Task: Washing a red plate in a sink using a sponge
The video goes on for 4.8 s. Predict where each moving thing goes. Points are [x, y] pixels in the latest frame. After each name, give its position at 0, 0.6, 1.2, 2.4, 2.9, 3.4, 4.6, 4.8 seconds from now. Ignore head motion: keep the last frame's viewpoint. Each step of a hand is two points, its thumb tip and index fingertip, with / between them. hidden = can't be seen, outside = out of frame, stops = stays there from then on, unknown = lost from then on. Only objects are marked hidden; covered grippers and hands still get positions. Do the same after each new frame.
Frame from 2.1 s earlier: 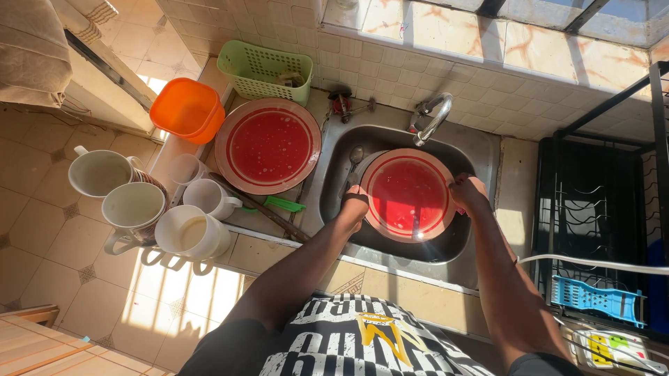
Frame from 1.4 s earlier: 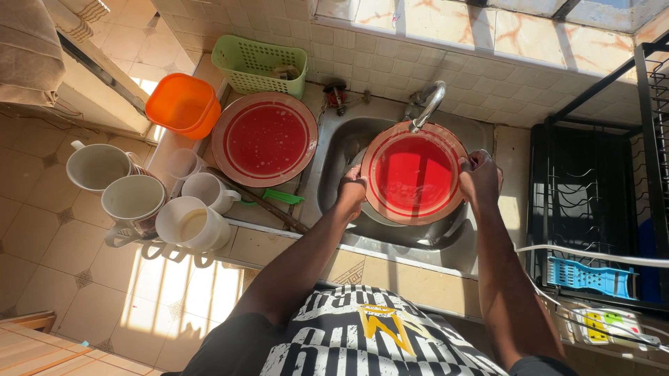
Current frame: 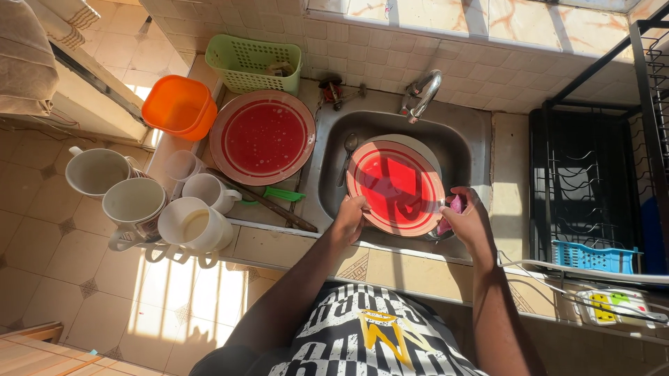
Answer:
red plate with a tan rim: [395, 188] [395, 184] [403, 185] [412, 202] [413, 197] [420, 211] stops
pink sponge cloth: [451, 214] [443, 175] [400, 195] [447, 182] [399, 226] [382, 168] [392, 171] [379, 191]
left hand: [366, 208]/[362, 199] [364, 208]/[362, 201] [368, 208]/[366, 200] [372, 190]/[385, 186] [362, 187]/[382, 186] [375, 190]/[394, 193] [368, 188]/[391, 189] [370, 187]/[394, 189]
right hand: [440, 214]/[449, 196] [446, 191]/[440, 175] [405, 200]/[406, 189] [454, 194]/[449, 180] [410, 242]/[401, 234] [392, 178]/[385, 169] [397, 177]/[393, 176] [381, 200]/[379, 196]

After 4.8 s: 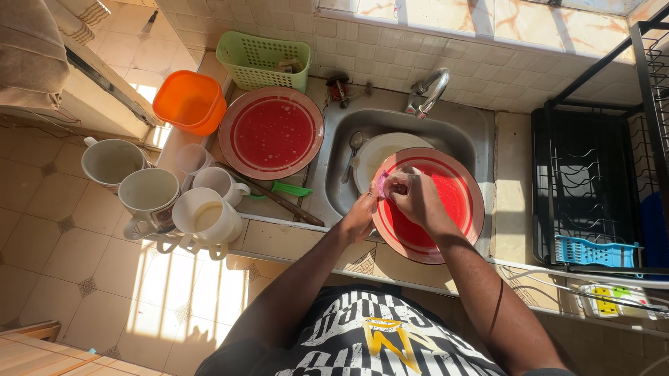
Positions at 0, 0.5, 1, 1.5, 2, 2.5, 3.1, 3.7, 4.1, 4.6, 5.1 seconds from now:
red plate with a tan rim: [428, 205] [425, 203] [425, 201] [423, 194] [422, 188] [415, 184] [414, 183] [419, 194] [426, 205] [424, 203] [422, 199]
pink sponge cloth: [385, 186] [385, 178] [401, 174] [384, 191] [374, 212] [390, 217] [402, 220] [449, 193] [380, 170] [377, 220] [377, 227]
left hand: [376, 181]/[399, 184] [375, 182]/[396, 182] [376, 183]/[397, 182] [371, 182]/[393, 180] [368, 178]/[390, 178] [367, 176]/[386, 175] [366, 178]/[382, 174] [373, 181]/[388, 177] [375, 181]/[400, 184] [379, 187]/[394, 183] [376, 187]/[391, 186]
right hand: [387, 195]/[385, 191] [392, 188]/[387, 185] [407, 183]/[404, 181] [395, 198]/[391, 196] [382, 217]/[378, 215] [400, 225]/[392, 221] [413, 227]/[408, 225] [450, 203]/[448, 196] [379, 181]/[382, 174] [376, 231]/[378, 220] [383, 254]/[381, 240]

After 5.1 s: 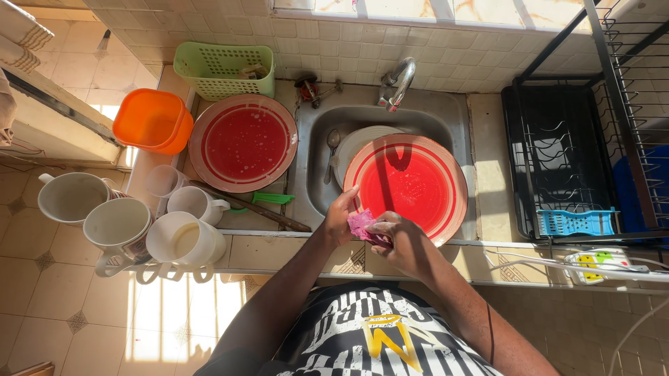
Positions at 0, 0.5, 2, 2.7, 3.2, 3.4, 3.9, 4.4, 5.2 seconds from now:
pink sponge cloth: [364, 226] [402, 206] [441, 191] [386, 224] [374, 159] [380, 158] [368, 164] [376, 161] [367, 178]
right hand: [373, 252]/[369, 238] [429, 209]/[433, 197] [439, 198]/[439, 190] [389, 236]/[389, 230] [372, 173]/[375, 168] [379, 169]/[379, 165] [370, 178]/[368, 176] [377, 171]/[380, 168] [362, 189]/[363, 181]

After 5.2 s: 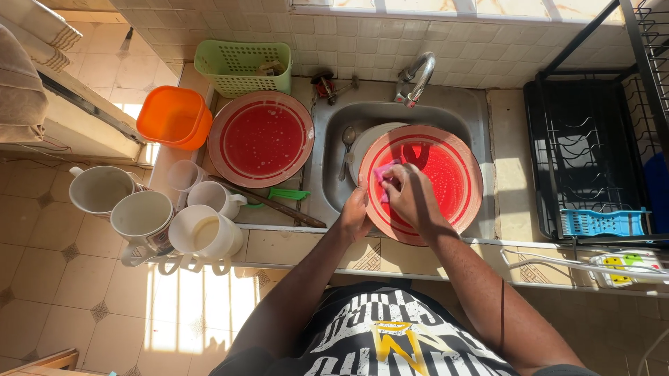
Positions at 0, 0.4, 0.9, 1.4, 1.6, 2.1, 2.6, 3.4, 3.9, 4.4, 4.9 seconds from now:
pink sponge cloth: [385, 175] [382, 179] [388, 173] [433, 202] [454, 159] [371, 199] [455, 187] [416, 215] [384, 147] [395, 143] [373, 168]
right hand: [380, 187]/[381, 178] [377, 192]/[377, 185] [385, 180]/[386, 174] [432, 216]/[430, 207] [452, 166]/[451, 157] [366, 206]/[368, 199] [455, 196]/[454, 190] [417, 228]/[416, 221] [386, 157]/[386, 146] [396, 148]/[398, 141] [374, 174]/[376, 155]

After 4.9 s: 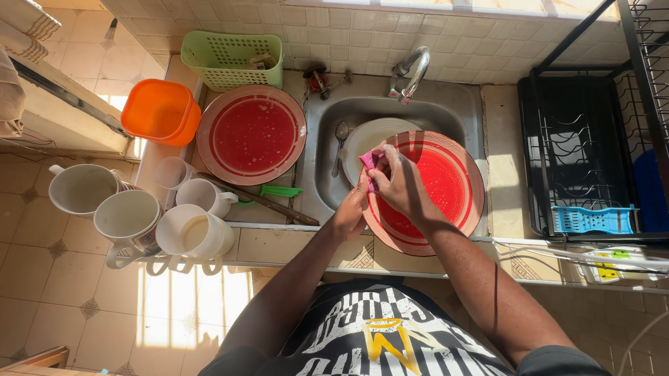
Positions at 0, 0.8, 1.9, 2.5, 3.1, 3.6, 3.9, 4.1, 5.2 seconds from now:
red plate with a tan rim: [421, 193] [422, 193] [419, 193] [414, 180] [408, 178] [420, 192] [409, 179] stops
pink sponge cloth: [368, 167] [369, 181] [409, 141] [382, 203] [377, 179] [405, 139] [372, 198] [428, 187] [408, 193]
left hand: [368, 173]/[388, 165] [363, 175]/[387, 167] [368, 177]/[385, 172] [359, 172]/[378, 164] [358, 173]/[371, 163] [368, 176]/[385, 168] [354, 170]/[377, 162] [355, 172]/[375, 163] [353, 171]/[370, 161]
right hand: [369, 173]/[372, 154] [364, 187]/[365, 172] [408, 152]/[410, 140] [379, 214]/[380, 206] [374, 193]/[374, 187] [402, 152]/[402, 144] [371, 216]/[372, 208] [426, 203]/[426, 197] [408, 205]/[405, 198]

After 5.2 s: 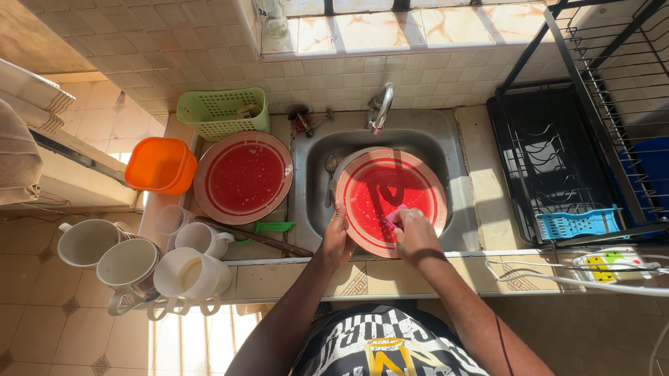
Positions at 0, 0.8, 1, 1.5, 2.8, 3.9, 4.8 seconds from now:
red plate with a tan rim: [390, 202] [387, 207] [394, 212] [401, 205] [383, 212] [386, 220] [380, 218]
pink sponge cloth: [395, 218] [430, 179] [449, 195] hidden [419, 223] [355, 177] [349, 175]
left hand: [339, 203]/[355, 192] [339, 206]/[351, 191] [341, 205]/[354, 194] [333, 203]/[357, 194] [346, 217]/[343, 196] [363, 226]/[351, 206] [360, 221]/[347, 203]
right hand: [397, 230]/[393, 223] [430, 193]/[429, 181] [427, 206]/[437, 203] [441, 192]/[440, 194] [432, 224]/[410, 220] [353, 172]/[363, 171] [345, 176]/[350, 168]

